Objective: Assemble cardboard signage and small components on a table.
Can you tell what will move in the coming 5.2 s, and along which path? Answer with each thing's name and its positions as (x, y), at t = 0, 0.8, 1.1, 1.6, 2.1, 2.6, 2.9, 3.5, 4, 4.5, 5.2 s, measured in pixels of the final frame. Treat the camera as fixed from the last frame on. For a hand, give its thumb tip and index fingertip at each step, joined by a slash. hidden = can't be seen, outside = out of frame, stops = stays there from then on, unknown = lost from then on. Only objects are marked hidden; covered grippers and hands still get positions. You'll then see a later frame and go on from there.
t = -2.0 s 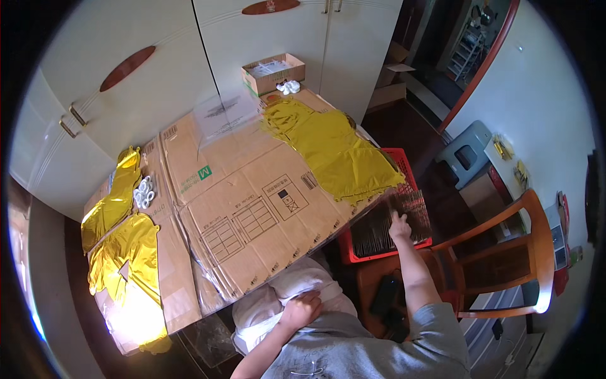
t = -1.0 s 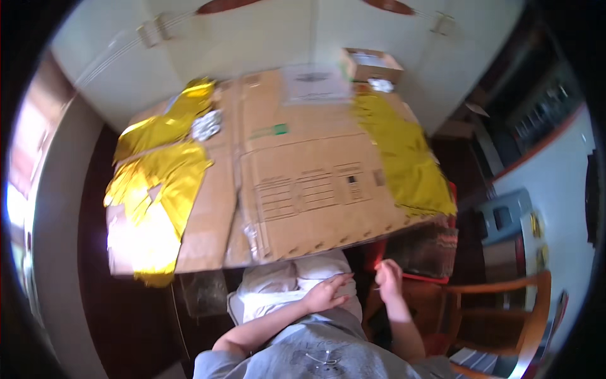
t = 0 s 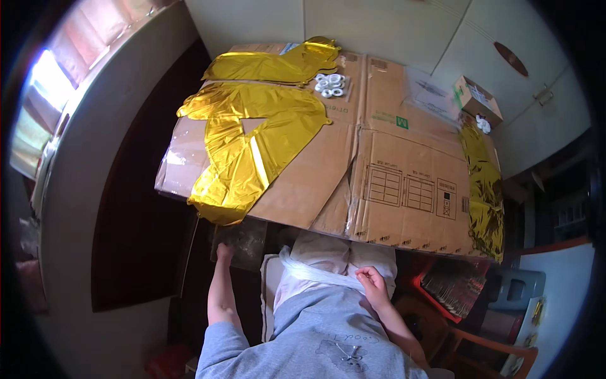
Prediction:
stack of FALL printed cards with grey backs: hidden hidden hidden hidden hidden hidden hidden hidden (456, 186) (451, 189) (478, 173)
left hand: (233, 245)/(227, 243) (265, 249)/(264, 236) (288, 264)/(289, 251) (365, 251)/(376, 235) (454, 178)/(455, 159) (443, 146)/(443, 124) (428, 121)/(431, 109) (465, 144)/(472, 127) (463, 207)/(469, 194) stops
right hand: (359, 276)/(357, 273) (412, 298)/(415, 294) (438, 311)/(440, 308) (490, 238)/(497, 230) unknown

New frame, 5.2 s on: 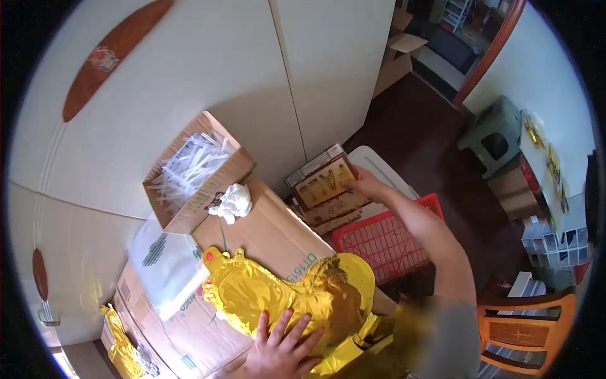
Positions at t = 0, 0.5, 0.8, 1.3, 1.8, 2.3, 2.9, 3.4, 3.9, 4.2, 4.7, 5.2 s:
stack of FALL printed cards with grey backs: (327, 188) outside hidden hidden hidden hidden hidden hidden hidden hidden hidden hidden
left hand: (319, 362)/(318, 333) outside/(221, 376) unknown
right hand: (342, 185)/(339, 172) (492, 274)/(488, 222) unknown

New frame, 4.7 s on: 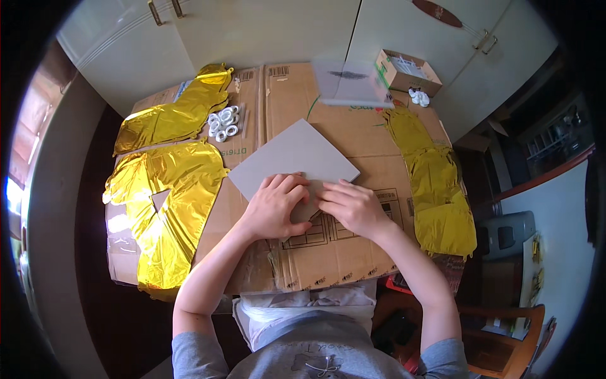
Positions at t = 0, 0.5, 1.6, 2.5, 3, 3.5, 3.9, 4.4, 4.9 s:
thin bunch of FALL printed cards: hidden hidden (290, 163) (273, 100) (279, 124) (269, 121) (258, 116) (253, 100) (258, 107)
left hand: (307, 222)/(303, 199) (306, 220)/(303, 199) (202, 210)/(226, 120) (240, 115)/(243, 113) (259, 135)/(258, 118) (237, 129)/(238, 101) (229, 129)/(224, 99) (225, 120)/(220, 95) unknown
right hand: (330, 207)/(327, 203) (329, 211)/(327, 208) (354, 97)/(356, 97) (350, 98)/(346, 89) (334, 118)/(332, 112) (363, 134)/(337, 124) (355, 134)/(338, 126) (338, 113)/(335, 113) (357, 120)/(351, 123)

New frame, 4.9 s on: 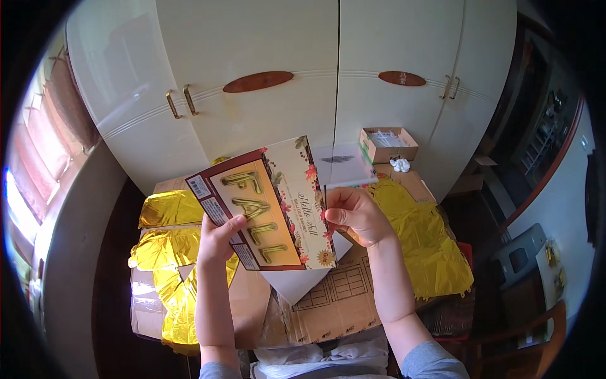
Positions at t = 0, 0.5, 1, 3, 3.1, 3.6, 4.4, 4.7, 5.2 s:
thin bunch of FALL printed cards: (265, 207) (260, 202) (274, 212) (267, 208) (265, 208) (263, 211) (258, 207) (260, 204) (232, 192)
right hand: (329, 208)/(327, 210) (345, 188)/(345, 192) (335, 182)/(333, 181) (311, 202)/(315, 201) (312, 201)/(315, 201) (319, 202)/(312, 208) (305, 194)/(311, 201) (313, 187)/(312, 191) (317, 258)/(321, 258)

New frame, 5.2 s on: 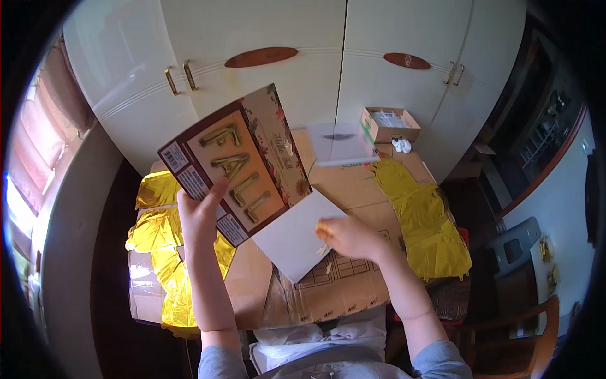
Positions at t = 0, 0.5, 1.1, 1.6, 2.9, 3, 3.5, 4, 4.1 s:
thin bunch of FALL printed cards: (237, 164) (257, 132) (292, 143) (278, 134) (143, 131) stops
small punched-out card scraps: hidden hidden hidden hidden (246, 152) (251, 154) (253, 163) stops
left hand: (223, 181)/(221, 171) (241, 158)/(240, 155) (296, 152)/(295, 148) (278, 138)/(279, 134) (144, 146)/(145, 142) (144, 145)/(144, 142) (145, 145)/(146, 142) stops
right hand: (321, 234)/(326, 234) (327, 272)/(325, 252) (340, 284)/(340, 278) (343, 283)/(342, 277) (258, 153)/(255, 147) (253, 154)/(250, 146) (259, 165)/(247, 166) stops

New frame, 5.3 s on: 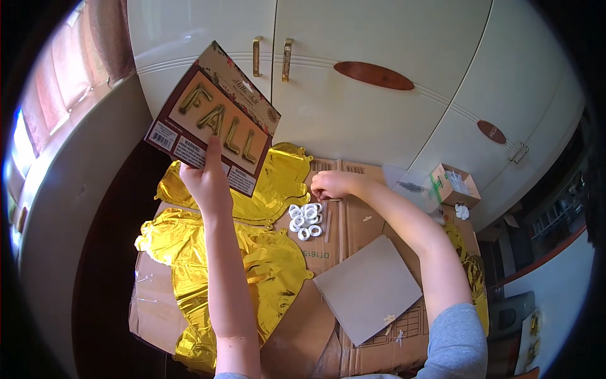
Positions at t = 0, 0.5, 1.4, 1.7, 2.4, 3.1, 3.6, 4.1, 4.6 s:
thin bunch of FALL printed cards: (215, 119) (211, 122) (214, 121) (217, 123) (220, 121) (232, 121) (386, 177) (351, 179) (364, 183)
small punched-out card scraps: (320, 197) (337, 203) (340, 204) (340, 203) (365, 195) hidden hidden hidden (420, 319)
left hand: (214, 139)/(211, 133) (213, 139)/(210, 134) (213, 138)/(213, 134) (215, 137)/(217, 134) (217, 137)/(219, 134) (228, 135)/(229, 134) (367, 193)/(379, 180) (357, 197)/(359, 185) (373, 211)/(369, 190)
right hand: (321, 198)/(320, 195) (341, 195)/(336, 197) (335, 199)/(333, 195) (343, 210)/(339, 200) (359, 188)/(354, 181) (406, 240)/(389, 236) (420, 304)/(415, 292) (415, 331)/(417, 318) (422, 325)/(425, 312)

